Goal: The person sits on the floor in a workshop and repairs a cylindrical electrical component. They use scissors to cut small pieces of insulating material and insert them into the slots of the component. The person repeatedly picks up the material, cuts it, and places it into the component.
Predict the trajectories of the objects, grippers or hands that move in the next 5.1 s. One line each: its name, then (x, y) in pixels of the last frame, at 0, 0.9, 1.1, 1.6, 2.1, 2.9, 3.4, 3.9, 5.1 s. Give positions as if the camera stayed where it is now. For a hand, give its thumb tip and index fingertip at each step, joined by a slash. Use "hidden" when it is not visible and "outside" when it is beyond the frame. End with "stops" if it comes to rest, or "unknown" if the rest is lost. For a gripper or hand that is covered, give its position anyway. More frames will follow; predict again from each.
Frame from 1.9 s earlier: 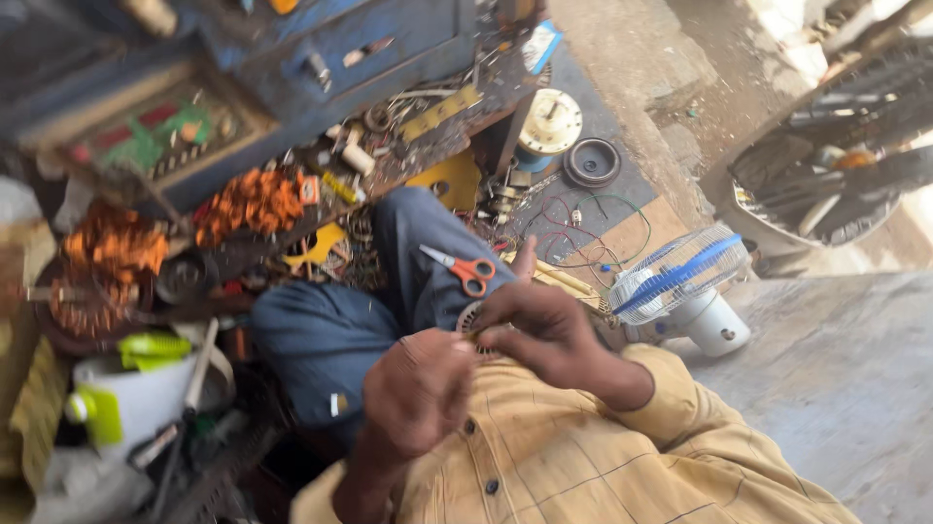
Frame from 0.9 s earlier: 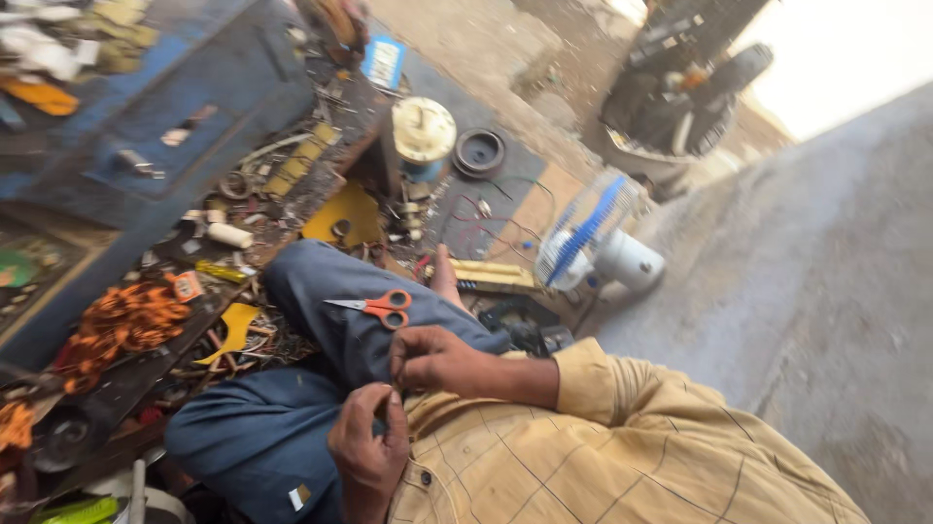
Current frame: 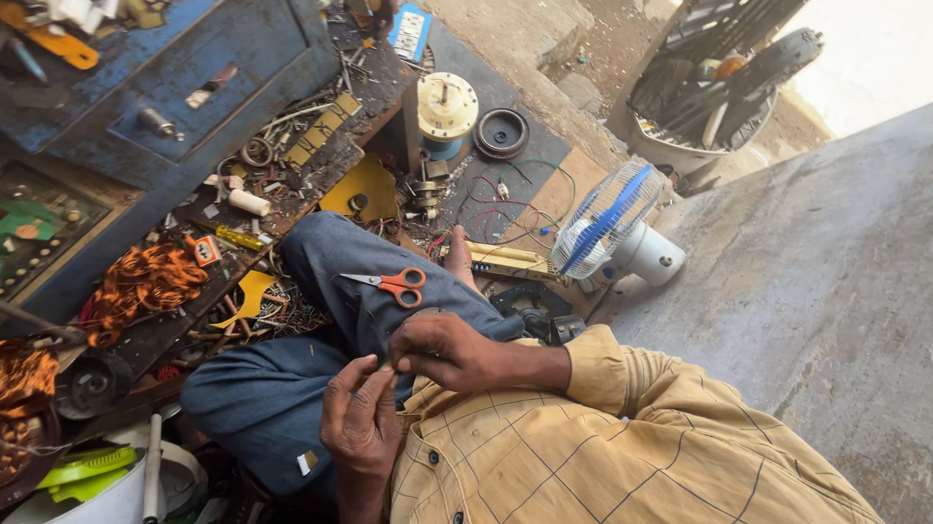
small olive insulation piece: (388, 365) (386, 369) (384, 373) (380, 382) (376, 389) (388, 375) (402, 346) (401, 339) (402, 329)
left hand: (394, 376)/(385, 369) (397, 382)/(375, 363) (396, 378)/(377, 353) (387, 372)/(379, 359) (376, 398)/(364, 387) (387, 384)/(377, 373) (394, 354)/(386, 349) (400, 351)/(393, 347) (404, 351)/(397, 333)
right hand: (401, 367)/(398, 359) (402, 373)/(405, 367) (406, 375)/(403, 376) (400, 377)/(394, 367) (431, 365)/(412, 306) (431, 322)/(405, 310) (460, 293)/(411, 295) (447, 323)/(407, 293) (435, 340)/(402, 295)

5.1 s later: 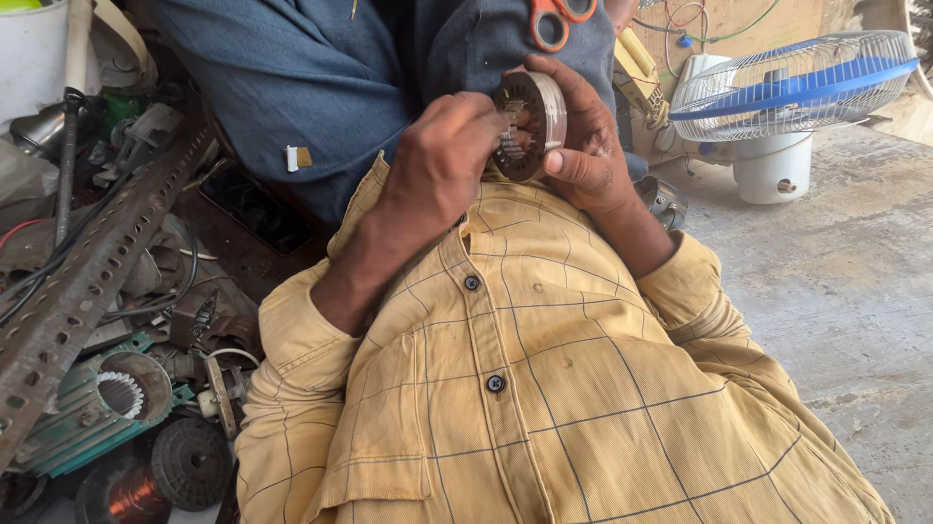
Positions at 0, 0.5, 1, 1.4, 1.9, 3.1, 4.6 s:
slotted metal stator ring: (528, 125) (528, 122) (529, 123) (534, 126) (495, 100) (536, 117) (566, 140)
small olive insulation piece: (512, 111) (499, 124) (498, 128) hidden hidden hidden hidden
left hand: (493, 141)/(504, 112) (483, 129)/(483, 118) (482, 130)/(478, 124) (477, 130)/(473, 105) (496, 172)/(485, 137) (507, 176)/(503, 145) (502, 161)/(502, 139)
right hand: (551, 161)/(535, 59) (556, 154)/(534, 55) (559, 155)/(536, 56) (567, 158)/(542, 58) (534, 119)/(533, 37) (525, 133)/(539, 49) (548, 130)/(549, 61)

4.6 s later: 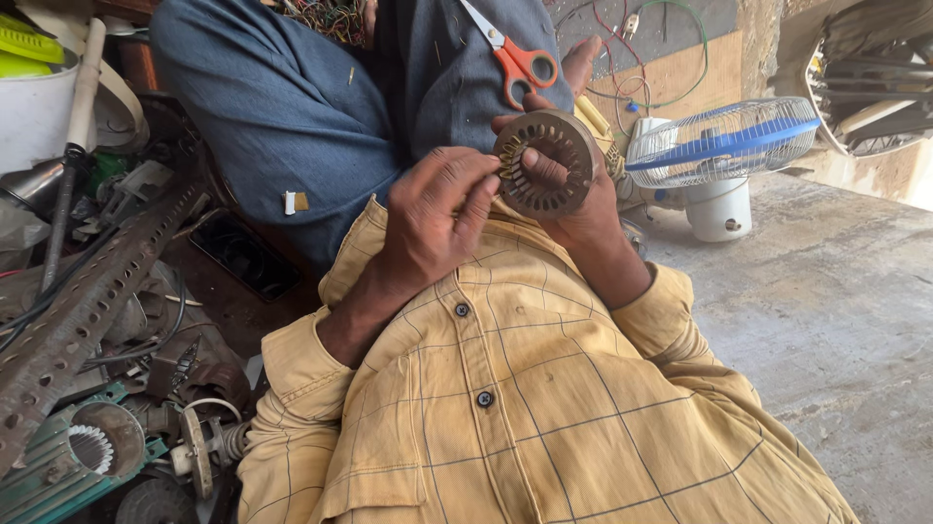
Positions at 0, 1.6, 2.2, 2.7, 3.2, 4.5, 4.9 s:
slotted metal stator ring: (545, 164) (524, 190) stops
orange-handled scissors: (510, 60) (524, 73) (512, 77) (496, 136) (456, 168) (449, 173) (455, 159)
small olive insulation piece: hidden hidden hidden hidden (414, 123) (425, 127) (428, 139)
right hand: (531, 154)/(529, 98) (539, 138)/(528, 104) (521, 94)/(519, 62) (502, 193)/(485, 117) (481, 225)/(448, 143) (465, 221)/(436, 154) (467, 201)/(446, 139)

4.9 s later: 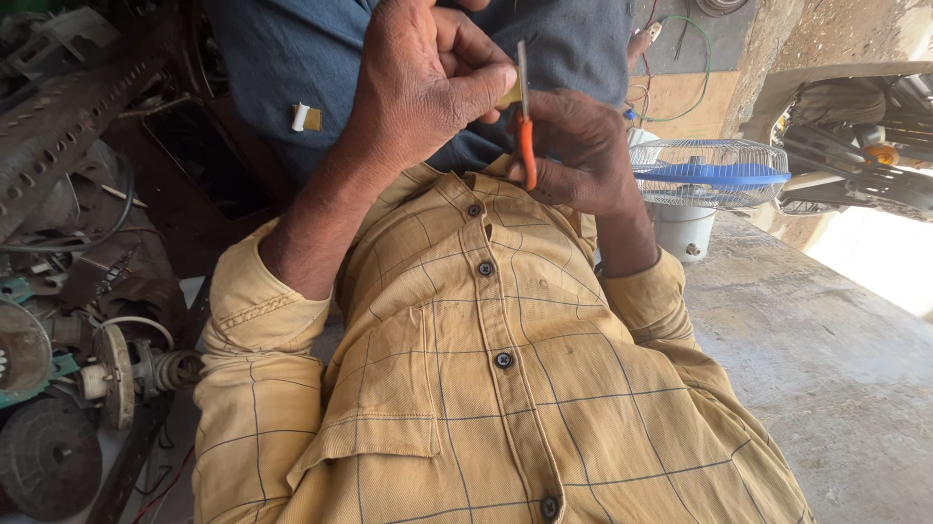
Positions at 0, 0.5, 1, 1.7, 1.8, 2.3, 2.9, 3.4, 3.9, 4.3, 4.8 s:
orange-handled scissors: (525, 125) (564, 117) (562, 120) (528, 137) (525, 136) (526, 138) (521, 132) (567, 76) (557, 72) stops
small olive insulation piece: (509, 95) (493, 61) (507, 57) (525, 51) (525, 54) (525, 58) (527, 79) (533, 84) (557, 97) hidden hidden
left hand: (503, 62)/outside (496, 45)/(485, 24) (505, 47)/(492, 51) (522, 45)/(518, 33) (523, 43)/(519, 31) (522, 46)/(514, 40) (523, 62)/(516, 58) (527, 79)/(525, 49) (553, 100)/(555, 81) (553, 120)/(560, 112) (549, 119)/(554, 108)
right hand: (515, 172)/(517, 101) (552, 174)/(561, 87) (550, 181)/(554, 92) (523, 194)/(518, 109) (518, 193)/(515, 108) (517, 195)/(514, 112) (515, 181)/(518, 110) (579, 93)/(584, 82) (570, 108)/(580, 92) (559, 126)/(552, 121) (566, 121)/(560, 113)

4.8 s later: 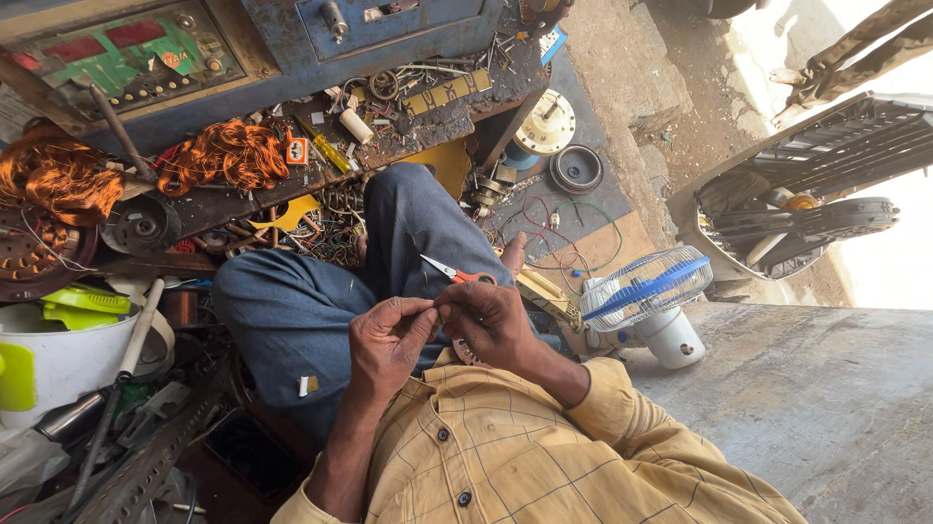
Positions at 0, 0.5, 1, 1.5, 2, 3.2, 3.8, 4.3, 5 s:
left hand: (433, 314)/(434, 307) (429, 310)/(424, 309) (414, 316)/(415, 313) (411, 321)/(416, 320) outside (447, 338)/(446, 323) (422, 314)/(419, 307) (429, 318)/(426, 313) (432, 310)/(426, 308)
right hand: (445, 310)/(440, 307) (439, 305)/(439, 306) (435, 312)/(439, 307) (439, 320)/(437, 317) outside (452, 334)/(457, 313) (434, 315)/(436, 306) (439, 314)/(433, 312) (443, 307)/(440, 304)

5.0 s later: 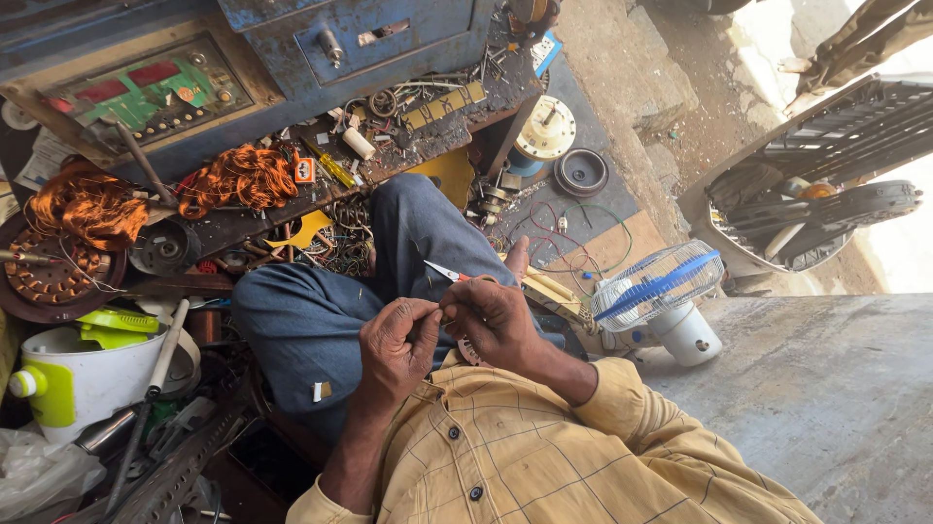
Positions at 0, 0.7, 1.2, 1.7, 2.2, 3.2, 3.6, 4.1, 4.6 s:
small olive insulation piece: hidden (425, 320) hidden hidden hidden (428, 338) stops
left hand: (438, 311)/(433, 309) (414, 320)/(415, 320) outside outside outside (419, 342)/(413, 338) (417, 340)/(413, 338) (421, 353)/(414, 348) (430, 341)/(423, 324)
right hand: (450, 309)/(447, 306) (442, 311)/(436, 311) (469, 406)/(475, 402) (497, 393)/(513, 404) (525, 408)/(536, 428) (442, 334)/(440, 326) (437, 335)/(436, 324) (443, 340)/(441, 327) (447, 338)/(444, 329)

